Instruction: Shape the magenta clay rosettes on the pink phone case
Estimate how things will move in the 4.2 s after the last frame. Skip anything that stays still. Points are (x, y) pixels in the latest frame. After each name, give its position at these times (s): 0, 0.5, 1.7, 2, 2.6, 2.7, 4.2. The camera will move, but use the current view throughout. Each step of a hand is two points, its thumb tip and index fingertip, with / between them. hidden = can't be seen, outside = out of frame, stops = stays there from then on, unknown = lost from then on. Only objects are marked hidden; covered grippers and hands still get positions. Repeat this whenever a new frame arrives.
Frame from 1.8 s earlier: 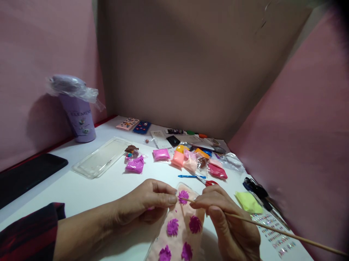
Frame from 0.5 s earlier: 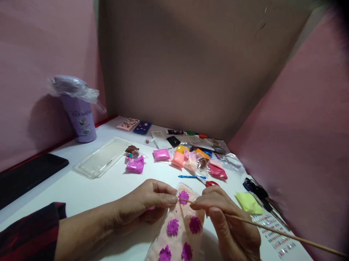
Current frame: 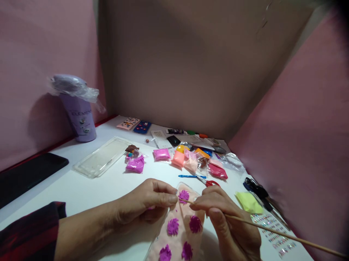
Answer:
pink phone case with magenta rosettes: (178, 236) (178, 236) (178, 234) (179, 230) (176, 228) (179, 226) (179, 220)
long wooden skewer: (248, 223) (247, 222) (255, 223) (255, 208) (240, 213) (240, 211) (235, 206)
left hand: (180, 200)/(176, 206) (180, 199)/(175, 207) (179, 199)/(176, 206) (178, 192)/(178, 202) (178, 187)/(176, 197) stops
right hand: (212, 210)/(198, 208) (211, 210)/(197, 207) (220, 209)/(204, 206) (230, 189)/(218, 183) (199, 184)/(191, 182) stops

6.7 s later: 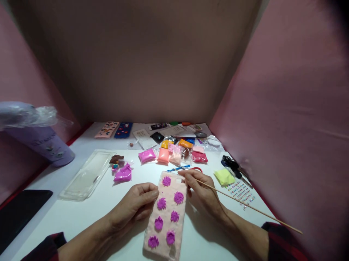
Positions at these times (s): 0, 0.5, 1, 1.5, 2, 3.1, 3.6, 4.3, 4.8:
pink phone case with magenta rosettes: (166, 213) (166, 213) (154, 194) (162, 205) (159, 205) stops
long wooden skewer: (227, 195) (227, 197) (226, 199) (215, 193) (214, 190) (214, 185) (212, 182) (218, 149) (209, 150)
left hand: (161, 189)/(158, 199) (160, 189)/(160, 198) (148, 176)/(145, 184) (157, 187)/(154, 191) (154, 188)/(154, 188) unknown
right hand: (185, 174)/(179, 174) (186, 174)/(180, 173) (194, 165)/(187, 165) (187, 163)/(180, 163) (185, 165)/(179, 166) (185, 162)/(179, 165) (189, 162)/(178, 161) (203, 162)/(197, 180) (200, 159)/(197, 176)

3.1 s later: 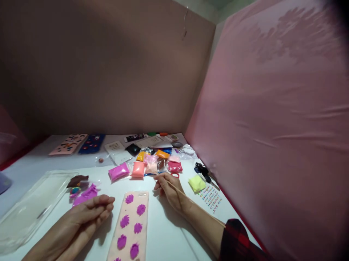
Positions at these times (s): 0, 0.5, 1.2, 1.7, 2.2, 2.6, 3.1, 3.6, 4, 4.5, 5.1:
long wooden skewer: (187, 197) (186, 194) (188, 162) (179, 162) (167, 155) (163, 162) (160, 168) (156, 201) stops
yellow-green clay packet: (197, 183) (197, 183) (197, 183) (197, 183) (197, 183) (197, 183) (197, 183) (195, 184) (194, 184) (191, 186) (166, 184)
right hand: (160, 177)/(154, 180) (162, 176)/(152, 176) (175, 175)/(171, 195) (174, 172)/(172, 190) (172, 171)/(166, 184) (165, 174)/(162, 167) (165, 178)/(164, 168) (183, 170)/(179, 171) (192, 187)/(195, 184) (198, 190)/(193, 187) (173, 178)/(168, 173)

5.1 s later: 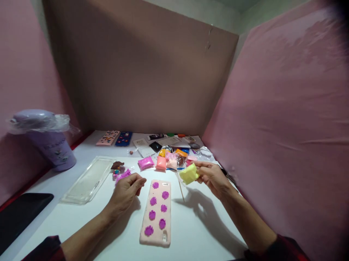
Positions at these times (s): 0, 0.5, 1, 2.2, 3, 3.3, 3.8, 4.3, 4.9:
yellow-green clay packet: (189, 174) (194, 162) (184, 171) (178, 169) (176, 170) (176, 170) (176, 170) (173, 172) (171, 177)
left hand: (146, 177)/(141, 189) (146, 176)/(145, 179) (147, 174)/(144, 183) (152, 168)/(153, 167) (149, 164)/(142, 174) (148, 167)/(150, 172) (149, 168)/(150, 166) (162, 176)/(165, 177) (164, 176)/(161, 186)
right hand: (195, 169)/(190, 165) (200, 162)/(198, 159) (191, 170)/(186, 162) (183, 168)/(182, 163) (182, 170)/(181, 163) (182, 169)/(182, 164) (182, 169)/(180, 162) (179, 170)/(176, 163) (174, 176)/(172, 170)

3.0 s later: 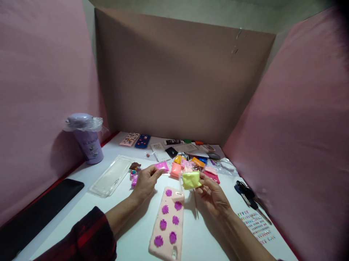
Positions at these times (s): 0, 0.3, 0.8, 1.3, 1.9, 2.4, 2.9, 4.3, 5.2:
yellow-green clay packet: (191, 180) (191, 180) (191, 180) (187, 182) (186, 187) (186, 187) (185, 187) (187, 188) (185, 192)
left hand: (164, 169)/(156, 178) (163, 172)/(164, 177) (163, 173)/(165, 170) (176, 184)/(179, 185) (178, 184)/(174, 194) (177, 185)/(176, 185) (177, 185)/(176, 183) (178, 188)/(178, 190) (178, 186)/(176, 191)
right hand: (198, 181)/(197, 173) (198, 180)/(198, 174) (198, 180)/(196, 172) (195, 181)/(192, 172) (188, 186)/(187, 179) (187, 186)/(188, 185) (185, 190)/(185, 188) (187, 188)/(186, 185) (184, 193)/(183, 192)

